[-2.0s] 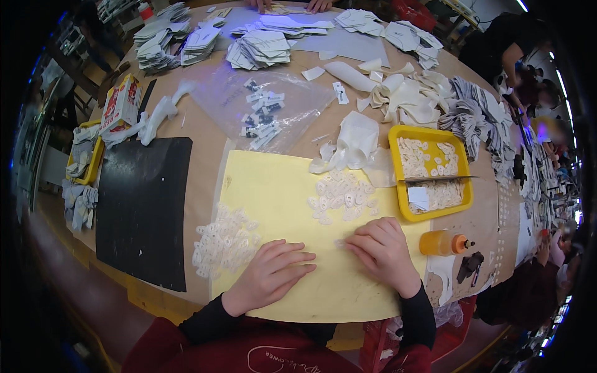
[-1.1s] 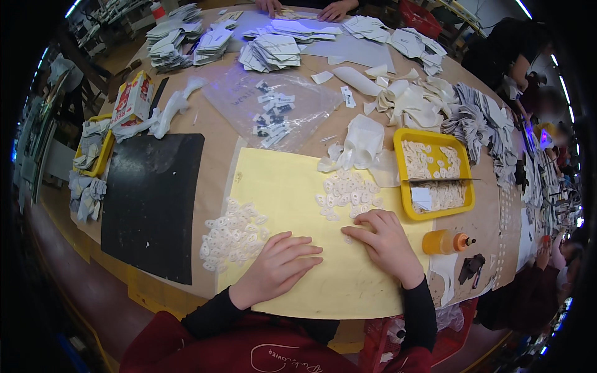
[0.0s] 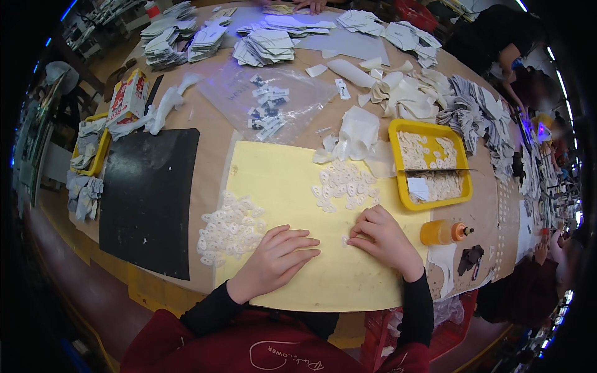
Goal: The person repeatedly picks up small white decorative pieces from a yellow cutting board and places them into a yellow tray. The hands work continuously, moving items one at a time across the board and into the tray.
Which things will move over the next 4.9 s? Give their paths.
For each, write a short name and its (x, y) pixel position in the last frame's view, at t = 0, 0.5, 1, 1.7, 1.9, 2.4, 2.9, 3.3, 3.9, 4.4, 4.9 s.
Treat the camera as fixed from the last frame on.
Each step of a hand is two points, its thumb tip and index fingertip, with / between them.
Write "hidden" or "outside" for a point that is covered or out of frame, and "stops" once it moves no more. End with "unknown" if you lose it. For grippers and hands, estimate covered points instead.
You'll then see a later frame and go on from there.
small white oval piece: (345, 240) (325, 234) (322, 237) (317, 242) (317, 243) (317, 242) (316, 247) (315, 250) (313, 255) stops
small white oval piece: hidden hidden hidden (326, 227) (330, 228) (330, 228) (325, 236) (321, 243) (318, 248) stops
small white oval piece: hidden hidden hidden hidden hidden hidden hidden (338, 221) (324, 233) (325, 240) (323, 241)
small white oval piece: hidden hidden hidden hidden hidden hidden hidden hidden (347, 204) (347, 204) (334, 219)
left hand: (305, 261)/(317, 252) (309, 264)/(321, 244) (309, 268)/(324, 249) (306, 260)/(319, 247) (306, 260)/(318, 249) (306, 257)/(315, 247) (308, 264)/(323, 247) (306, 259)/(318, 248) (305, 257)/(314, 247) (316, 275)/(325, 246) (311, 264)/(319, 249)
right hand: (352, 244)/(354, 235) (342, 239)/(337, 228) (336, 248)/(331, 236) (333, 235)/(330, 222) (333, 237)/(337, 227) (335, 231)/(337, 223) (334, 233)/(334, 220) (338, 232)/(338, 216) (335, 238)/(334, 230) (360, 215)/(363, 204) (339, 228)/(343, 218)

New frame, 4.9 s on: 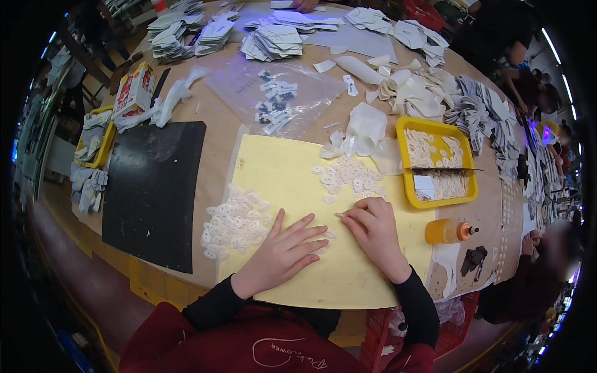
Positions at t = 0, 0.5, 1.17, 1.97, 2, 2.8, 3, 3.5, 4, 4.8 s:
small white oval piece: (340, 215) (331, 225) (334, 227) (338, 229) (338, 229) hidden hidden hidden hidden hidden
small white oval piece: (328, 199) (328, 199) (332, 214) (338, 217) (338, 217) hidden hidden hidden hidden hidden
left hand: (316, 260)/(324, 244) (307, 249)/(318, 238) (308, 249)/(316, 238) (307, 250)/(318, 238) (306, 250)/(319, 237) (318, 236)/(334, 212) (286, 233)/(299, 211) (300, 241)/(306, 211) (315, 256)/(324, 231) (299, 242)/(312, 236)
right hand: (344, 224)/(349, 214) (340, 233)/(338, 217) (336, 234)/(334, 224) (361, 221)/(361, 209) (366, 219)/(365, 207) (369, 210)/(372, 191) (370, 211)/(374, 190) (341, 230)/(337, 210) (339, 240)/(334, 224) (335, 231)/(336, 219)

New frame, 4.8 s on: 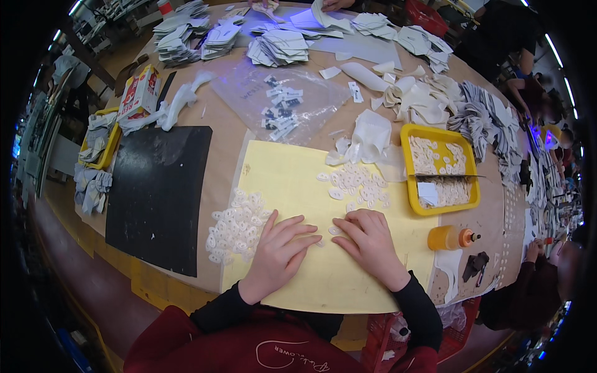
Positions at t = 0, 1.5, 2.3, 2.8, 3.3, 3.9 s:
small white oval piece: (319, 242) (330, 248) (330, 248) (326, 254) stops
small white oval piece: hidden (353, 218) (340, 229) (334, 235) stops
small white oval piece: hidden hidden hidden (374, 208) (357, 225) hidden
left hand: (303, 248)/(316, 241) (312, 260)/(328, 255) (313, 258)/(327, 255) (322, 262)/(332, 235) (318, 258)/(327, 235) (314, 252)/(324, 235)
right hand: (338, 237)/(340, 225) (350, 230)/(352, 222) (348, 232)/(348, 226) (375, 217)/(376, 211) (362, 231)/(362, 218) (348, 230)/(353, 224)

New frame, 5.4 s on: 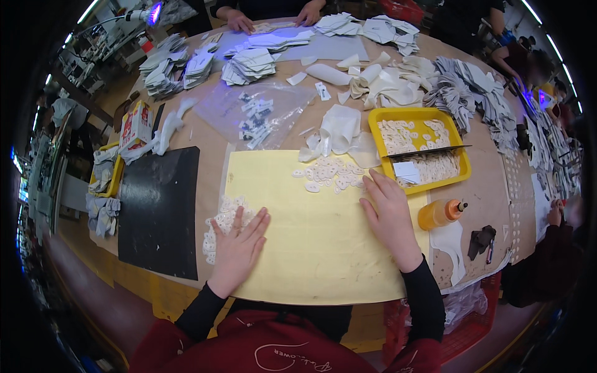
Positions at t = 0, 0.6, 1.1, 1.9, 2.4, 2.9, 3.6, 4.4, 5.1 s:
small white oval piece: hidden hidden (327, 232) (326, 230) (326, 230) (322, 231) (318, 242) (318, 242) (318, 251)
small white oval piece: hidden hidden hidden (335, 204) (335, 204) (335, 204) (335, 204) (335, 204) (332, 216)
small white oval piece: hidden hidden hidden (347, 201) (340, 217) (338, 220) (334, 225) (328, 227) hidden
left hand: (261, 239)/(266, 215) (321, 258)/(327, 229) (309, 255)/(310, 247) (307, 249)/(311, 239) (308, 251)/(307, 243) (302, 243)/(300, 232) (302, 243)/(306, 233) (300, 243)/(306, 235) (315, 263)/(322, 240)
right hand: (364, 199)/(367, 180) (336, 237)/(327, 225) (330, 237)/(330, 229) (350, 206)/(349, 199) (353, 210)/(353, 204) (326, 235)/(329, 230) (337, 226)/(344, 221) (335, 230)/(336, 224) (336, 224)/(338, 216)

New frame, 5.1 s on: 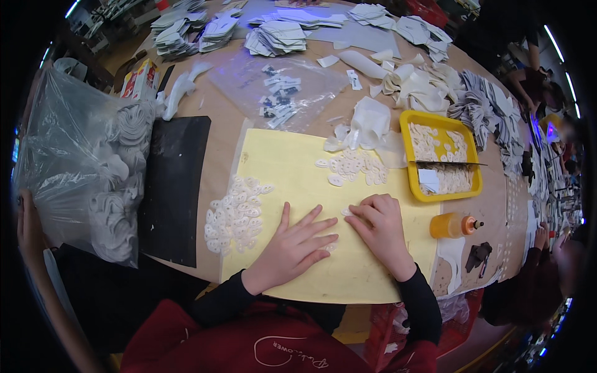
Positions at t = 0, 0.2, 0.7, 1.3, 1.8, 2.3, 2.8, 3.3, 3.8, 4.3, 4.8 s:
small white oval piece: hidden hidden hidden (340, 212) (333, 225) (324, 238) (322, 237) (322, 238) (323, 238) hidden hidden
small white oval piece: hidden hidden hidden hidden hidden (351, 214) (335, 213) (338, 214) (339, 218) (332, 225) (325, 232)
left hand: (326, 258)/(336, 235) (334, 250)/(341, 222) (334, 250)/(351, 227) (284, 239)/(299, 215) (326, 252)/(335, 237) (311, 246)/(321, 240) (309, 239)/(315, 233) (309, 239)/(315, 233) (309, 240)/(315, 235) (320, 250)/(328, 235) (316, 249)/(327, 241)
right hand: (349, 220)/(354, 212) (342, 230)/(346, 224) (348, 206)/(340, 188) (347, 210)/(344, 204) (353, 209)/(348, 199) (357, 215)/(355, 207) (337, 217)/(342, 209) (344, 218)/(352, 207) (349, 220)/(352, 212) (369, 203)/(372, 197) (374, 196)/(379, 181)

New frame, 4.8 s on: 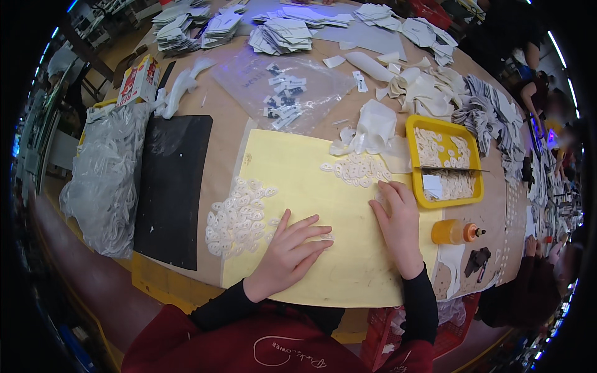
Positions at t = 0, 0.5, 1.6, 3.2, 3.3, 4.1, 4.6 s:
small white oval piece: hidden (360, 201) (334, 228) hidden hidden hidden hidden
small white oval piece: hidden hidden (356, 205) (329, 228) (329, 228) hidden hidden
small white oval piece: hidden hidden hidden (359, 201) (356, 206) (341, 218) hidden
left hand: (318, 253)/(329, 246) (313, 249)/(324, 243) (320, 251)/(329, 238) (313, 247)/(322, 232) (310, 246)/(320, 233) (319, 238)/(317, 204) (308, 230)/(320, 204)
right hand: (377, 200)/(382, 186) (364, 211)/(369, 206) (358, 216)/(362, 209) (363, 211)/(364, 199) (359, 216)/(359, 206) (370, 202)/(369, 195) (367, 202)/(368, 190)

